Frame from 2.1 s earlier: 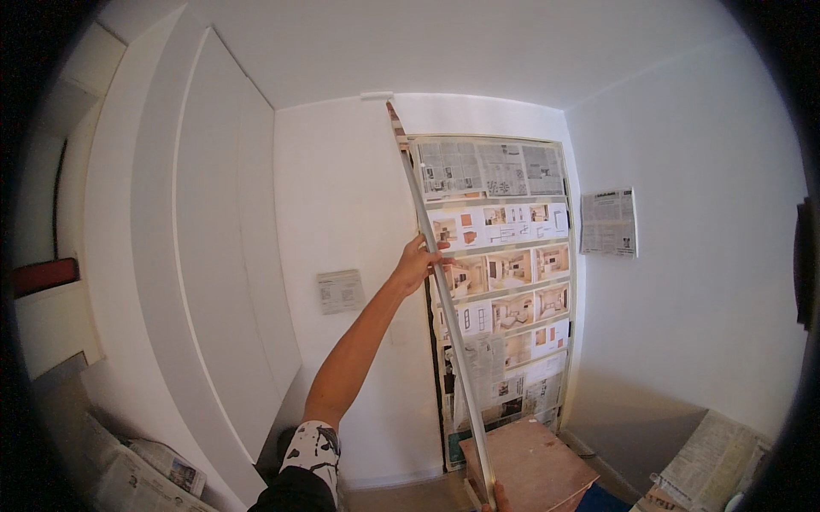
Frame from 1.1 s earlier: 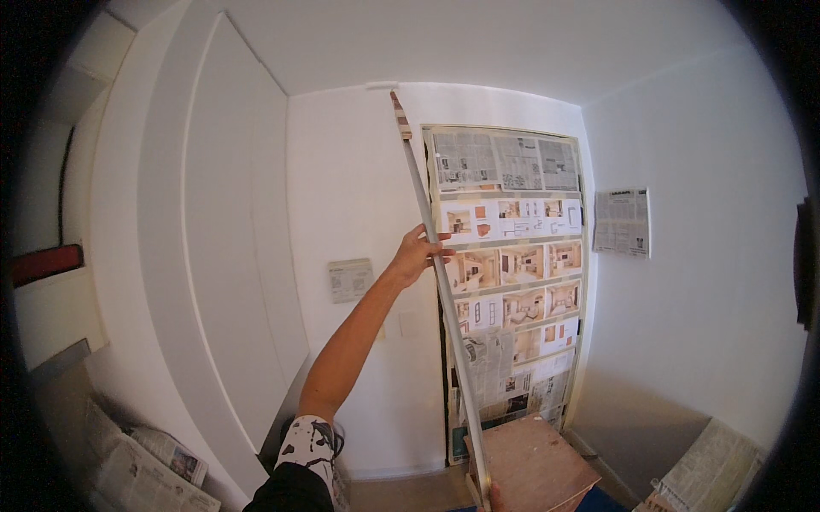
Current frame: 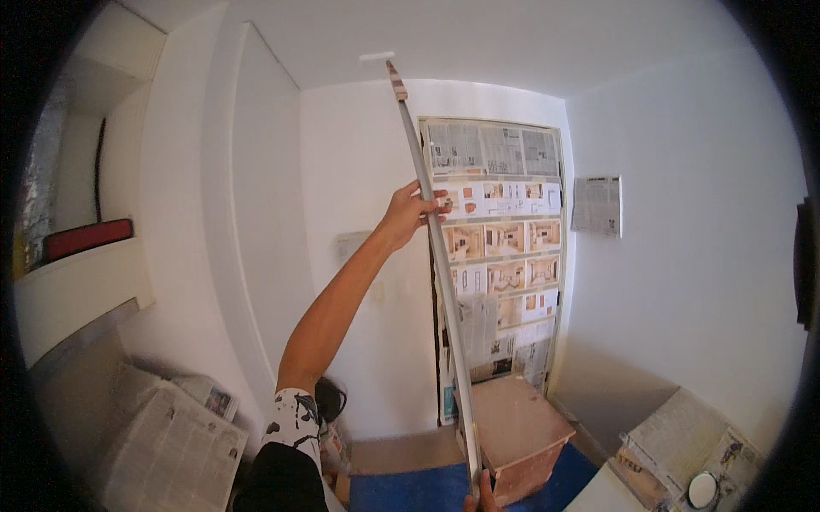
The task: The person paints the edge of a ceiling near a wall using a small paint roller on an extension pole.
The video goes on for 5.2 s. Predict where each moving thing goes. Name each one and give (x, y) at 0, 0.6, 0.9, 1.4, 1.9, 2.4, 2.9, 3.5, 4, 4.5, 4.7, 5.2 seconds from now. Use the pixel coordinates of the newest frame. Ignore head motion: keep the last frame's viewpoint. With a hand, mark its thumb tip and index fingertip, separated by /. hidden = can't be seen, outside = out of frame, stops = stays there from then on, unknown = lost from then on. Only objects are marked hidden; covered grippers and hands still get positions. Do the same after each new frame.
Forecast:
small paint roller on a silver extension pole: (443, 271) (506, 476) outside (431, 345) (422, 270) (428, 258) (407, 261) (407, 257) (387, 315) (370, 399) (366, 377) (384, 285)
left hand: (437, 202)/(439, 185) (486, 210)/(489, 170) (497, 206)/(494, 160) (428, 202)/(433, 185) (420, 196)/(424, 186) (425, 205)/(426, 195) (405, 213)/(405, 202) (404, 201)/(407, 190) (392, 219)/(400, 194) (365, 263)/(388, 209) (373, 231)/(386, 200) (388, 199)/(391, 185)

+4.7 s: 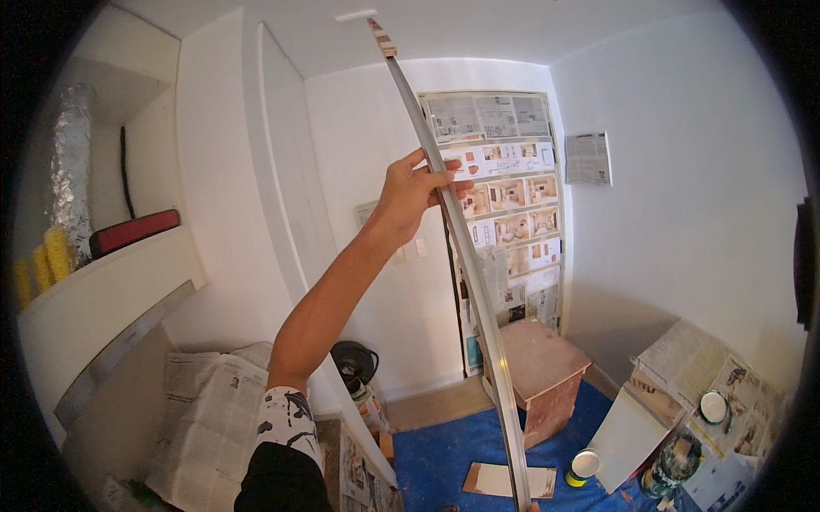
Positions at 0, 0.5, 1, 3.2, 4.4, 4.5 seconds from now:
small paint roller on a silver extension pole: (466, 253) (436, 224) (430, 214) (555, 229) (494, 211) (497, 210)
left hand: (454, 171)/(450, 156) (424, 163)/(422, 153) (418, 162)/(413, 154) (536, 157)/(530, 143) (474, 155)/(472, 152) (476, 155)/(473, 152)
right hand: outside/(533, 507) (475, 400)/(484, 374) (458, 337)/(467, 320) outside/(593, 496) (524, 309)/(529, 295) (529, 309)/(533, 295)

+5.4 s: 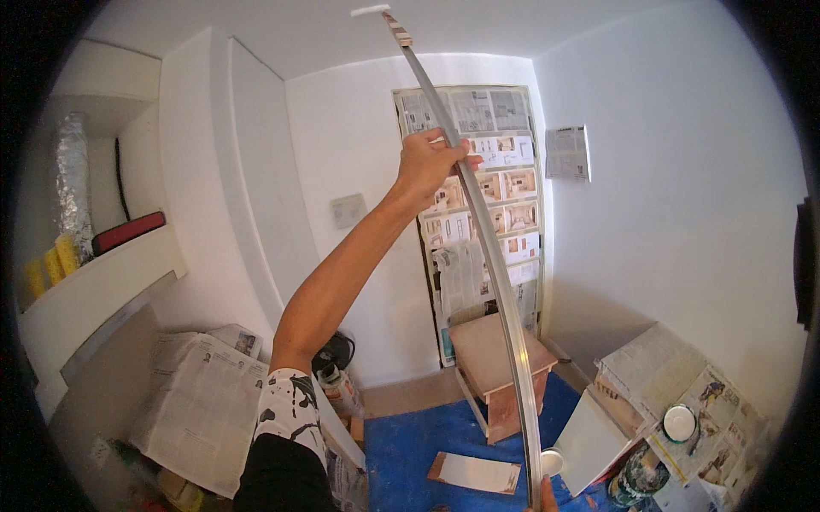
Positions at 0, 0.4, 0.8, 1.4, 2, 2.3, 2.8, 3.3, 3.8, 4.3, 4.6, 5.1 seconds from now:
small paint roller on a silver extension pole: (491, 250) (485, 273) (452, 271) (418, 231) (416, 212) (408, 214) (393, 208) (384, 223) (365, 281) (366, 278) (380, 240) (381, 216)
left hand: (469, 145)/(464, 139) (471, 178)/(463, 165) (435, 165)/(429, 155) (409, 158)/(406, 153) (403, 152)/(401, 151) (400, 167)/(397, 166) (386, 156)/(382, 154) (379, 164)/(379, 158) (356, 186)/(364, 169) (362, 165)/(362, 158) (373, 157)/(373, 154) (376, 154)/(374, 154)
right hand: (530, 510)/(549, 478) outside outside (451, 395)/(463, 370) (436, 310)/(446, 294) (440, 336)/(447, 319) (419, 315)/(426, 300) (427, 426)/(437, 405) outside (409, 502)/(425, 474) (406, 407)/(419, 381) (399, 329)/(407, 311)

